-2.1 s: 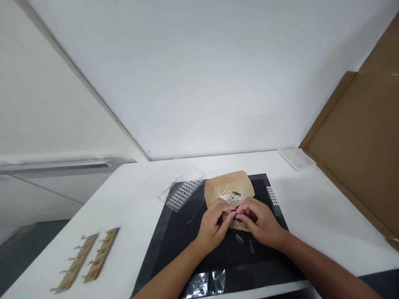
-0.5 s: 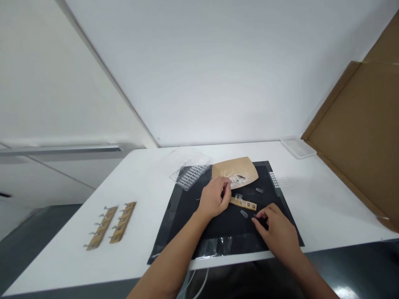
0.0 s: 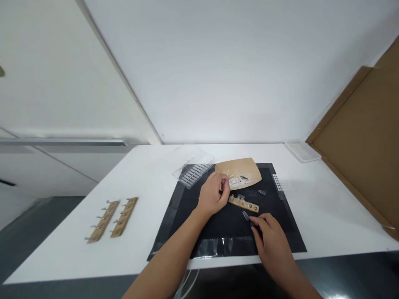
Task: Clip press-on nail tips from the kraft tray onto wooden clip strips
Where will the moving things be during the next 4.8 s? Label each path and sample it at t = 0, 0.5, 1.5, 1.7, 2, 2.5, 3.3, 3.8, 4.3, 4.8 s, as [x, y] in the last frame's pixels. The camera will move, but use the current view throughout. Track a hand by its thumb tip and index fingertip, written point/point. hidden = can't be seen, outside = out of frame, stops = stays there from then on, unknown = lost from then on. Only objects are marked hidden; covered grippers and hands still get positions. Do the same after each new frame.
black curved nail file: [211, 181] [211, 181] [211, 181] [211, 181] [211, 181] [212, 184] [215, 210] [215, 223] [215, 226] [219, 221]
clear press-on nail tip: [252, 223] [253, 210] [255, 188] [253, 184] [256, 185] [256, 181] [260, 188] hidden hidden hidden
left hand: [227, 182]/[229, 180] [225, 182]/[227, 181] [210, 175]/[212, 174] [198, 172]/[198, 173] [211, 183]/[203, 188] [206, 186]/[203, 189] [209, 210]/[204, 203] [213, 211]/[210, 203] stops
right hand: [256, 226]/[249, 222] [251, 229]/[247, 233] [261, 191]/[257, 194] [260, 192]/[257, 195] [260, 190]/[256, 189] [256, 181]/[259, 184] [256, 184]/[259, 186] [261, 178]/[261, 175] [259, 178]/[260, 178] [262, 177]/[264, 179]

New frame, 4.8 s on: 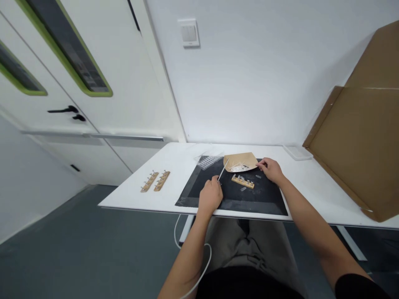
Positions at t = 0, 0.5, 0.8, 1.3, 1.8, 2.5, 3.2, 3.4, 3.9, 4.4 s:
black curved nail file: [221, 173] [225, 169] [238, 142] [233, 149] [233, 145] [237, 146] stops
clear press-on nail tip: hidden [256, 166] [254, 164] [246, 159] [244, 150] [246, 152] [239, 157] [242, 154] stops
left hand: [219, 183]/[218, 178] [223, 177]/[224, 174] [235, 155]/[237, 153] [234, 161]/[236, 159] [233, 159]/[235, 158] [236, 162]/[238, 161] stops
right hand: [257, 164]/[260, 167] [256, 164]/[258, 168] [256, 163]/[258, 167] [247, 157]/[249, 162] [244, 149]/[246, 154] [247, 151]/[249, 155] [241, 154]/[243, 159] [244, 153]/[246, 157] stops

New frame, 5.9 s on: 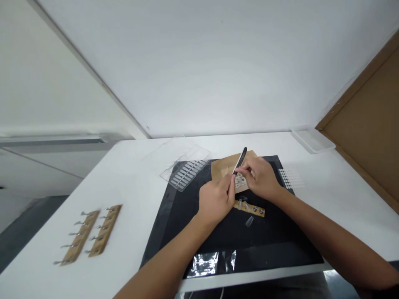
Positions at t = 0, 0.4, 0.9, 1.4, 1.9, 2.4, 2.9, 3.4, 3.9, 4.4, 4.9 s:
clear press-on nail tip: [237, 170] [234, 173] [235, 173] [243, 169] [261, 161] [260, 158] [249, 162] [239, 168] stops
left hand: [232, 178]/[233, 179] [233, 178]/[233, 180] [233, 179]/[233, 181] [235, 180]/[235, 176] [234, 179]/[237, 172] [235, 178]/[232, 176] [237, 179]/[236, 177] [234, 178]/[235, 173] stops
right hand: [238, 164]/[244, 172] [237, 165]/[245, 173] [238, 165]/[246, 173] [246, 166]/[252, 173] [261, 157]/[264, 166] [260, 157]/[264, 165] [248, 162]/[252, 169] [240, 164]/[245, 173] stops

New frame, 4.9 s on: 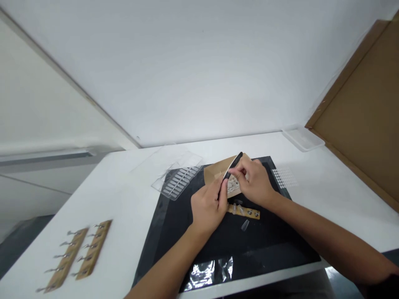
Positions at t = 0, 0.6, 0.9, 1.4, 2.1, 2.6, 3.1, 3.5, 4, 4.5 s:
black curved nail file: [227, 172] [210, 165] [193, 174] [188, 208] stops
clear press-on nail tip: [229, 170] [237, 177] [239, 178] [237, 186] [240, 189] [239, 191] [241, 191] [240, 195] [240, 192] [237, 189]
left hand: [225, 184]/[226, 178] [208, 174]/[206, 172] [191, 182]/[188, 179] [195, 209]/[191, 201] [243, 194]/[238, 192] [243, 195]/[239, 191] [243, 196]/[240, 192] [245, 201]/[241, 199] [240, 194]/[241, 195] [235, 191]/[236, 191]
right hand: [231, 167]/[239, 176] [237, 175]/[244, 182] [240, 178]/[248, 181] [239, 187]/[243, 187] [239, 189]/[244, 194] [240, 193]/[243, 195] [242, 199]/[242, 193] [243, 203]/[241, 199] [243, 191]/[240, 192] [243, 189]/[235, 190]

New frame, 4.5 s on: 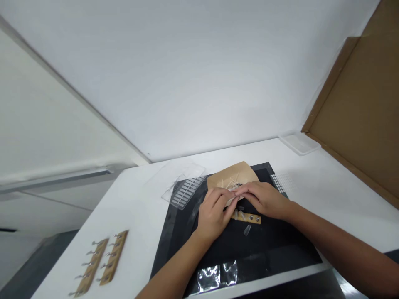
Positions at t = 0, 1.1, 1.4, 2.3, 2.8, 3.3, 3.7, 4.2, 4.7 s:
clear press-on nail tip: [236, 195] [242, 203] [241, 200] [239, 202] [240, 202] [243, 201] [244, 201] [243, 203] [250, 216]
left hand: [236, 197]/[236, 197] [241, 211]/[241, 212] [249, 222]/[250, 219] [251, 223]/[251, 219] [250, 222]/[251, 218] [251, 221]/[251, 218] [251, 221]/[250, 218] [248, 220]/[248, 219] [245, 219]/[244, 219]
right hand: [242, 194]/[235, 196] [243, 208]/[242, 198] [242, 202]/[243, 197] [242, 205]/[240, 202] [244, 204]/[241, 202] [246, 204]/[242, 203] [246, 204]/[242, 202] [246, 205]/[245, 201] [250, 218]/[250, 212]

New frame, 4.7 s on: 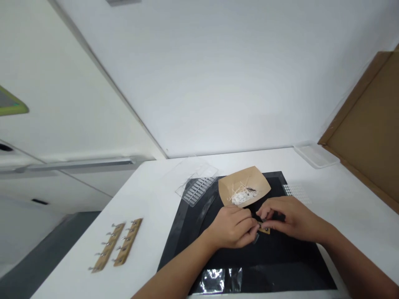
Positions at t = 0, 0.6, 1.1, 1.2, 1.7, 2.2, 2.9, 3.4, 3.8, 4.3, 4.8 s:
right hand: [261, 225]/[261, 219] [261, 231]/[262, 221] [262, 234]/[262, 225] [261, 235]/[262, 225] [260, 236]/[259, 223] [263, 233]/[262, 221] [264, 230]/[264, 222] stops

